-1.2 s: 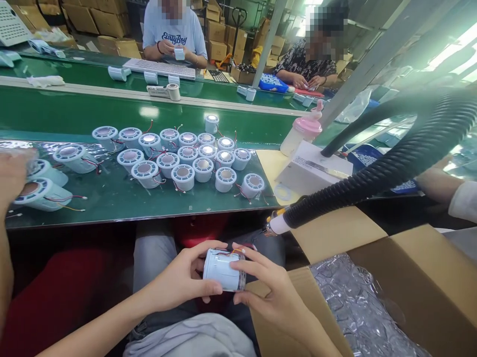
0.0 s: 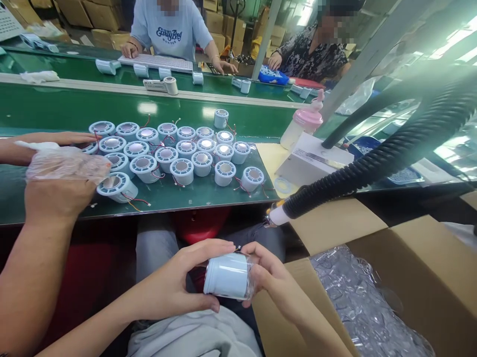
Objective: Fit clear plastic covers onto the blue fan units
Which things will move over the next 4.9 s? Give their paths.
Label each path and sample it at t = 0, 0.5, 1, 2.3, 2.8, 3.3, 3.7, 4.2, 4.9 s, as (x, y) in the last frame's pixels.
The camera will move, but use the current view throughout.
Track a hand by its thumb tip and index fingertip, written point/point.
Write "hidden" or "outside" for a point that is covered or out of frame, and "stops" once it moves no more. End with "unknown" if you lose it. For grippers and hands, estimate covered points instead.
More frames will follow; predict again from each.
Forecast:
light blue fan unit: (226, 277) (229, 277) (227, 270) (182, 106) (193, 110) stops
clear plastic cover: (237, 278) (241, 278) (235, 272) (182, 109) (193, 113) stops
light blue fan unit: (182, 172) (182, 172) (182, 172) (182, 172) (182, 173) (185, 239) (208, 260) (212, 249) (213, 259)
clear plastic cover: hidden hidden hidden hidden hidden (253, 273) (234, 254) (224, 267) (232, 266)
left hand: (219, 310)/(231, 248) (220, 307)/(235, 253) (223, 288)/(230, 242) (192, 107)/(183, 108) (193, 182)/(179, 173) (183, 219)/(195, 227) (220, 250)/(223, 260) (220, 241)/(224, 245) (226, 255)/(229, 259)
right hand: (247, 264)/(239, 259) (249, 242)/(233, 278) (242, 291)/(239, 265) unknown

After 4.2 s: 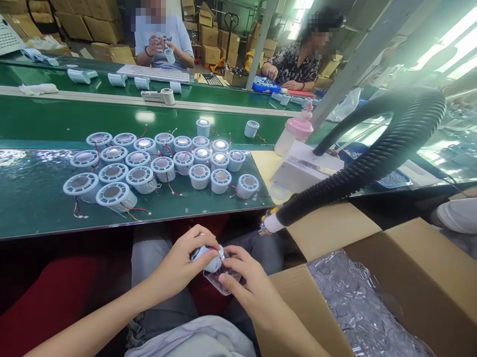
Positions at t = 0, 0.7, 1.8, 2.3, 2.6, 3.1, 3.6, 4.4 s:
light blue fan unit: (209, 259) (210, 269) (229, 270) (227, 279) (227, 280) (229, 286) (230, 288) (248, 237)
clear plastic cover: (221, 278) (229, 276) (237, 277) (239, 282) (238, 282) (239, 287) (240, 289) (251, 242)
left hand: (216, 250)/(221, 255) (223, 265)/(226, 269) (229, 290)/(234, 252) (224, 313)/(231, 253) (226, 307)/(232, 253) (222, 327)/(236, 259) (218, 325)/(235, 260) (250, 236)/(247, 212)
right hand: (220, 274)/(212, 272) (224, 279)/(218, 280) (239, 272)/(243, 273) (241, 305)/(240, 270) (242, 305)/(240, 273) (243, 310)/(240, 267) (249, 296)/(241, 268) (261, 249)/(255, 238)

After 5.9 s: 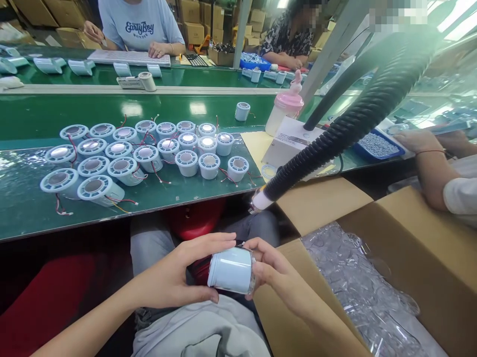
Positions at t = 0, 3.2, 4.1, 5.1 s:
light blue fan unit: (231, 271) (204, 103) stops
clear plastic cover: (240, 273) (204, 106) stops
light blue fan unit: (209, 166) (206, 240) (225, 256) (224, 259)
left hand: (217, 302)/(234, 244) (212, 207)/(218, 230) (229, 285)/(237, 239) (223, 284)/(229, 231)
right hand: (249, 261)/(243, 254) (240, 270)/(231, 248) (243, 245)/(256, 262) (239, 285)/(239, 244)

